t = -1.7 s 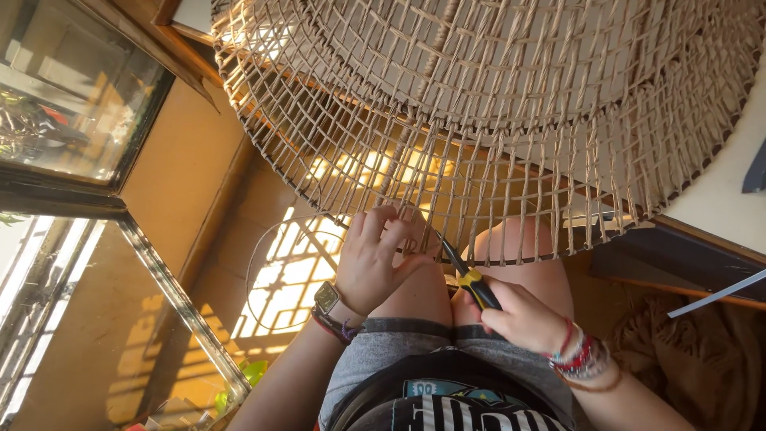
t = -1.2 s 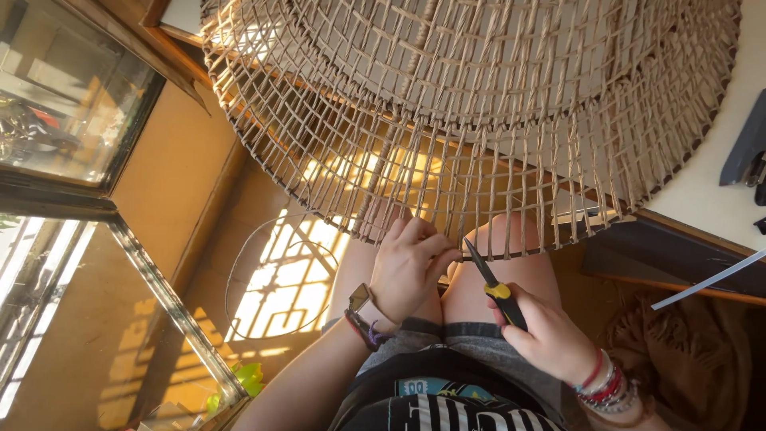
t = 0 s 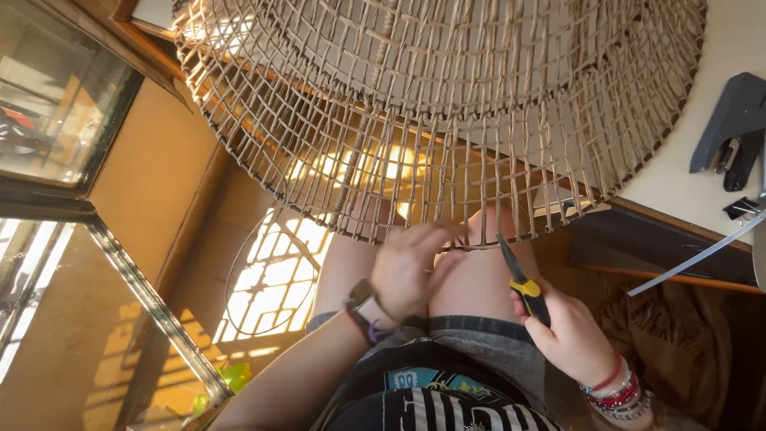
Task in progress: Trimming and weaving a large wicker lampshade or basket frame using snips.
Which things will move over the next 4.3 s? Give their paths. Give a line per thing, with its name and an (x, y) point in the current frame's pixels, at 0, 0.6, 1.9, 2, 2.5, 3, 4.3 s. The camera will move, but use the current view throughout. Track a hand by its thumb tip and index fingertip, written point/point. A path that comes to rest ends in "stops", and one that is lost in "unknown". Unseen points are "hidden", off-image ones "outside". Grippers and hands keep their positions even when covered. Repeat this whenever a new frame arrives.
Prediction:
yellow and black pliers: (525, 287) (489, 263) (519, 253) (540, 255) (568, 282) (379, 297) (319, 256)
long loose wicker strand: (243, 244) (246, 241) (254, 226) (251, 225) (228, 224) (227, 230) (211, 189)
left hand: (467, 252)/(471, 234) (456, 237)/(441, 240) (471, 256)/(468, 240) (464, 249)/(466, 234) (490, 279)/(484, 254) (378, 244)/(396, 252) (318, 214)/(334, 233)
right hand: (530, 312)/(514, 296) (502, 294)/(479, 282) (531, 278)/(527, 257) (555, 283)/(556, 251) (565, 305)/(561, 282) (528, 214)/(545, 205) (557, 241)/(576, 255)

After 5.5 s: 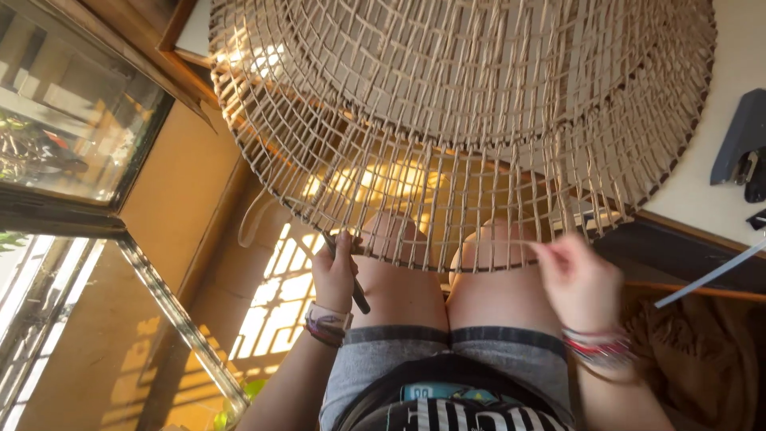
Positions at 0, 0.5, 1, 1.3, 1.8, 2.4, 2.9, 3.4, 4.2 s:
yellow and black pliers: (346, 271) (348, 270) (348, 270) (350, 270) (343, 270) (378, 287) (322, 250) (458, 326) (282, 265)
large woven wicker lampshade: (464, 114) (473, 112) (476, 110) (473, 111) (464, 121) (476, 125) (481, 123) (490, 129) (490, 129)
long loose wicker strand: (266, 201) (381, 237) (407, 245) (452, 268) (454, 248) (471, 257) (459, 248) (520, 296) (439, 243)
left hand: (342, 230)/(353, 250) (341, 232)/(360, 243) (341, 230)/(359, 243) (347, 232)/(358, 267) (343, 229)/(357, 247) (397, 256)/(385, 249) (345, 223)/(336, 213) (491, 316)/(502, 275) (316, 232)/(314, 234)
right hand: (534, 247)/(548, 256) (545, 270)/(562, 283) (487, 265)/(499, 252) (515, 265)/(533, 275) (503, 249)/(526, 269) (498, 262)/(508, 278) (488, 250)/(488, 259) (556, 309)/(554, 302) (554, 262)/(553, 257)

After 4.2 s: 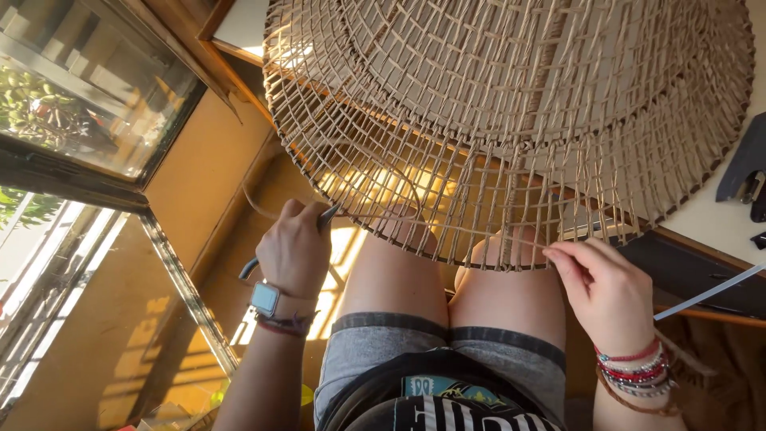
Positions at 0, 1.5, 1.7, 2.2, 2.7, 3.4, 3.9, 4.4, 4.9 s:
yellow and black pliers: (293, 237) (430, 271) (451, 269) (478, 286) (457, 292) (451, 282) (501, 305) (514, 296) (516, 305)
large woven wicker lampshade: (507, 114) (507, 114) (507, 114) (507, 114) (492, 127) (496, 124) (495, 119) (496, 120) (489, 120)
long loose wicker strand: (443, 227) (292, 229) (422, 290) (208, 182) (209, 179) (213, 140) (235, 143) (269, 157) (261, 160)
left hand: (328, 209)/(326, 212) (427, 220)/(443, 231) (388, 196)/(405, 195) (383, 251)/(393, 254) (393, 232)/(398, 233) (393, 233)/(404, 232) (443, 247)/(438, 255) (449, 252)/(431, 235) (467, 251)/(458, 254)
right hand: (552, 252)/(552, 249) (441, 293)/(443, 236) (450, 294)/(431, 268) (492, 326)/(460, 308) (474, 328)/(442, 307) (468, 320)/(439, 305) (515, 341)/(488, 321) (522, 324)/(514, 310) (530, 335)/(502, 321)

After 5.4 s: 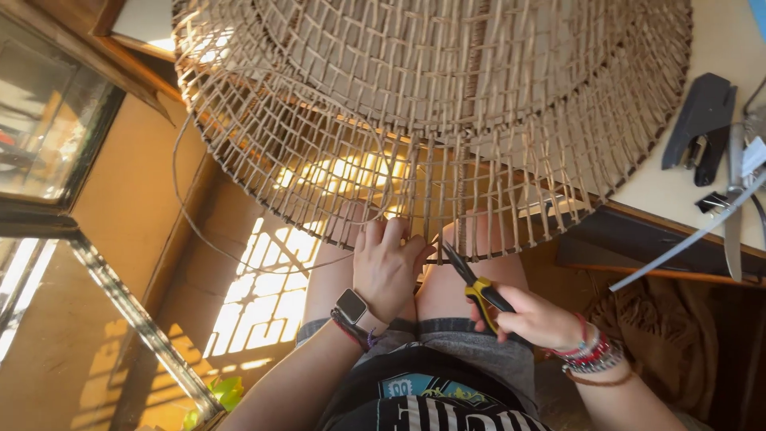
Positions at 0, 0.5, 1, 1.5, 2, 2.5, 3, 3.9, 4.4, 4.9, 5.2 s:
yellow and black pliers: (478, 287) (539, 282) (512, 284) (458, 274) (431, 286) (492, 290) (459, 291) (485, 291) (470, 279) (548, 280) (556, 287)
long loose wicker strand: (175, 165) (214, 170) (187, 170) (169, 140) (167, 136) (170, 131) (184, 127) (190, 133) (191, 133) (192, 135) (198, 143)
left hand: (432, 246)/(416, 249) (419, 279)/(397, 256) (372, 253)/(400, 254) (337, 235)/(321, 263) (372, 244)/(368, 245) (378, 251)/(347, 223) (401, 246)/(395, 248) (435, 249)/(430, 245) (433, 245)/(423, 248) (415, 261)/(415, 257) (418, 272)/(419, 262)
right hand: (495, 317)/(468, 307) (543, 310)/(536, 301) (521, 311)/(506, 301) (471, 300)/(460, 294) (445, 323)/(414, 302) (504, 314)/(499, 308) (469, 317)/(444, 307) (493, 318)/(483, 298) (489, 312)/(459, 286) (556, 305)/(549, 291) (554, 313)/(546, 287)

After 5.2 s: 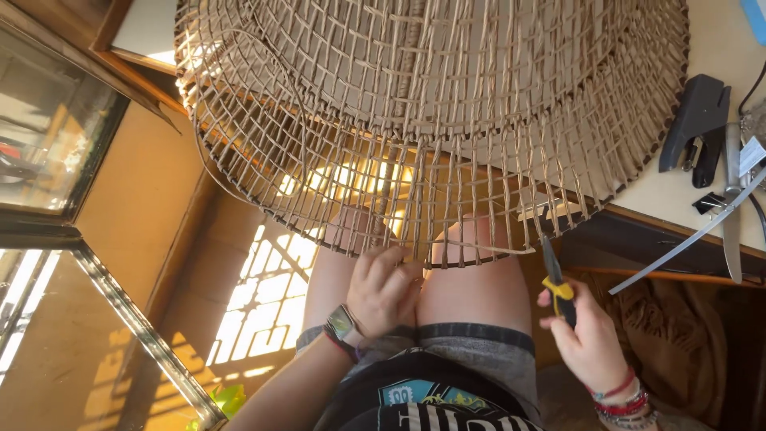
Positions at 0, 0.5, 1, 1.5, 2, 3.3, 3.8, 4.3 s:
yellow and black pliers: (558, 289) (336, 269) (353, 263) (356, 262) (355, 264) (357, 264) (357, 265) (355, 278)
large woven wicker lampshade: (433, 113) (441, 111) (443, 109) (437, 108) (440, 112) (449, 113) stops
long loose wicker strand: (199, 150) (198, 144) (221, 150) (201, 164) (235, 189) (434, 242) (445, 241) (455, 242)
left hand: (418, 275)/(419, 264) (365, 258)/(353, 254) (384, 258)/(367, 254) (382, 256)/(367, 255) (381, 258)/(368, 247) (381, 256)/(365, 255) (381, 259)/(367, 255) (376, 269)/(370, 247)
right hand: (556, 315)/(548, 288) (483, 256)/(496, 242) (527, 251)/(537, 251) (469, 249)/(486, 245) (478, 246)/(497, 251) (486, 246)/(497, 250) (492, 241)/(502, 250) (511, 244)/(524, 246)

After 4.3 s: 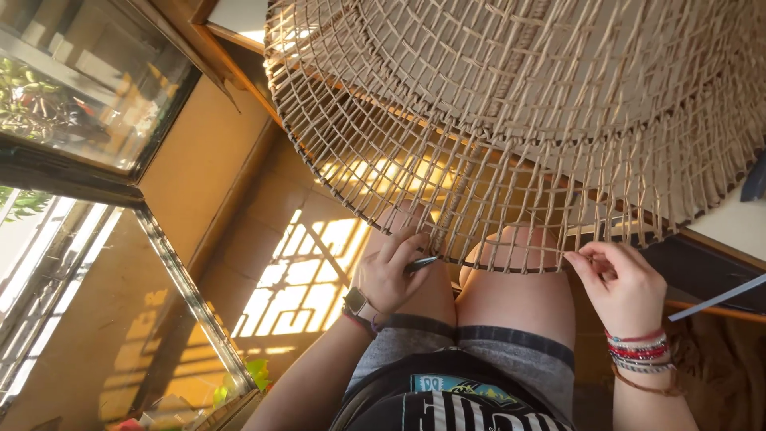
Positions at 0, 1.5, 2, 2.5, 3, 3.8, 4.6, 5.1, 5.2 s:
yellow and black pliers: (409, 267) (325, 205) (349, 218) (407, 252) (452, 282) (446, 269) (465, 279) (535, 296) (528, 297)
large woven wicker lampshade: (522, 117) (508, 102) (499, 88) (499, 88) (499, 88) (499, 88) (497, 97) stops
long loose wicker strand: (509, 244) (476, 233) (487, 231) (482, 282) (325, 267) (306, 283) (271, 273) (404, 301) (328, 271)
left hand: (431, 261)/(427, 239) (328, 173)/(314, 161) (361, 211)/(353, 193) (424, 256)/(422, 227) (467, 280)/(479, 252) (446, 227)/(459, 237) (415, 220)/(407, 223) (445, 231)/(449, 221) (483, 242)/(478, 240)
right hand: (569, 253)/(582, 257) (509, 246)/(502, 248) (538, 260)/(534, 253) (521, 291)/(524, 285) (479, 280)/(487, 279) (438, 321)/(455, 233) (478, 320)/(450, 305) (536, 325)/(538, 299) (527, 328)/(526, 310)

